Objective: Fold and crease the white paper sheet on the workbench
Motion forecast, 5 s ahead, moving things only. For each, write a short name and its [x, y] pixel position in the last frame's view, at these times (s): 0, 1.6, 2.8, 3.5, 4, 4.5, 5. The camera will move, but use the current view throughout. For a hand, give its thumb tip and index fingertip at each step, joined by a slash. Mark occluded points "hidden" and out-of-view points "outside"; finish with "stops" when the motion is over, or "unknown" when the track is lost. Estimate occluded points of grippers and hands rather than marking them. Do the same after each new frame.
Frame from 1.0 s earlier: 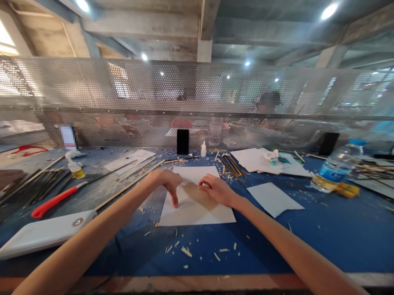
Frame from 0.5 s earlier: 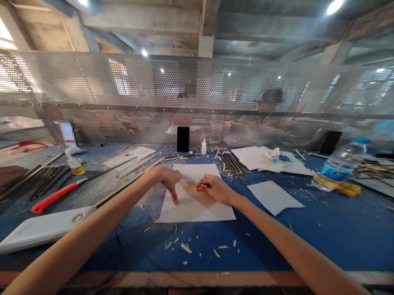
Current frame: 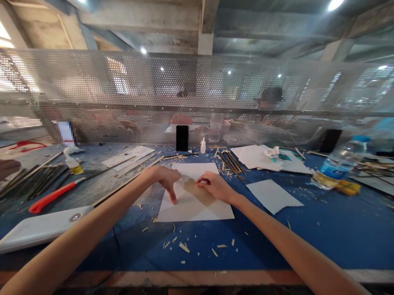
small bamboo sliver: [201, 182] [204, 182] [210, 174] [212, 174] [217, 172] [220, 169] [221, 172]
right hand: [198, 185]/[197, 185] [206, 180]/[206, 180] [209, 177]/[209, 179] [211, 175]/[211, 177] [216, 173]/[216, 174] [219, 172]/[218, 173] [220, 173]/[219, 174]

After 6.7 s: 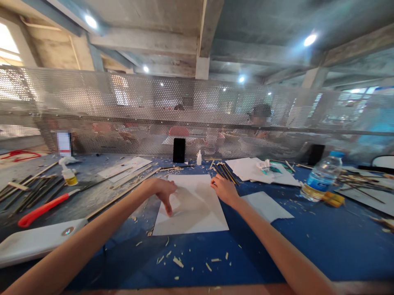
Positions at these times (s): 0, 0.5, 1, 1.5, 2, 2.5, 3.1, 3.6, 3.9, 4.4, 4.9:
small bamboo sliver: [213, 184] [212, 184] [213, 183] [211, 185] [209, 185] [200, 193] [202, 190] [203, 189] [203, 189] [208, 185] [207, 186]
right hand: [212, 185]/[212, 186] [211, 185]/[210, 187] [211, 185]/[210, 186] [210, 186]/[210, 188] [207, 187]/[206, 189] [201, 192]/[201, 194] [202, 190]/[202, 192] [202, 190]/[202, 192] [204, 190]/[204, 192] stops

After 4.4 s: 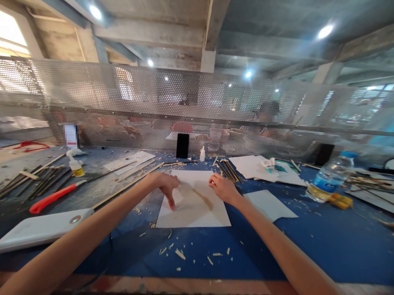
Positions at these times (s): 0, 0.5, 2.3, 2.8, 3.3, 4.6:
small bamboo sliver: [211, 182] [210, 183] [202, 188] [202, 188] [205, 184] [206, 187]
right hand: [209, 185]/[209, 186] [209, 185]/[209, 187] [202, 190]/[201, 191] [201, 189]/[201, 191] [205, 186]/[204, 188] [206, 186]/[206, 188]

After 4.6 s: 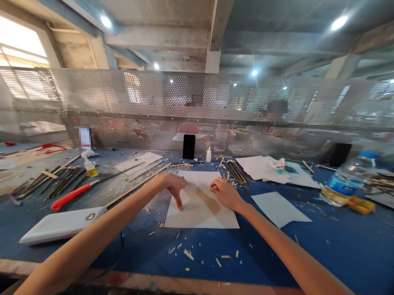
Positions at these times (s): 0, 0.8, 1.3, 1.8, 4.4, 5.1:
small bamboo sliver: [213, 188] [214, 185] [211, 187] [212, 186] [219, 181] [214, 181]

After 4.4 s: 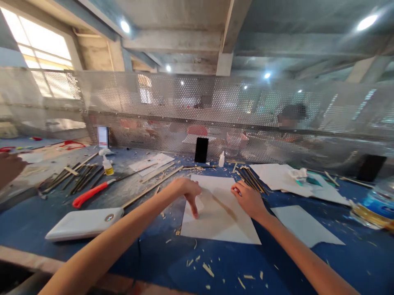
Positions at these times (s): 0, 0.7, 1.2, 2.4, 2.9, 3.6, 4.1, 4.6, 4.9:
small bamboo sliver: [235, 190] [231, 190] [229, 196] [228, 195] [229, 197] [227, 196] [232, 193] stops
right hand: [233, 190]/[232, 193] [229, 191]/[228, 193] [228, 196]/[227, 197] [228, 197]/[227, 198] [228, 198]/[227, 200] [228, 198]/[227, 199] [230, 196]/[229, 197] [228, 196]/[228, 196] [231, 193]/[230, 195]

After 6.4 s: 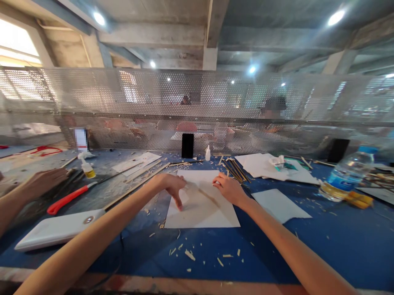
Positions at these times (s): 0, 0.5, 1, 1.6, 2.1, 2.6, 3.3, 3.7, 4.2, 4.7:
small bamboo sliver: [216, 183] [214, 184] [214, 185] [214, 186] [213, 185] [213, 186] [210, 188] [212, 187] stops
right hand: [215, 184]/[214, 185] [213, 185]/[213, 188] [213, 185]/[213, 187] [213, 186]/[213, 187] stops

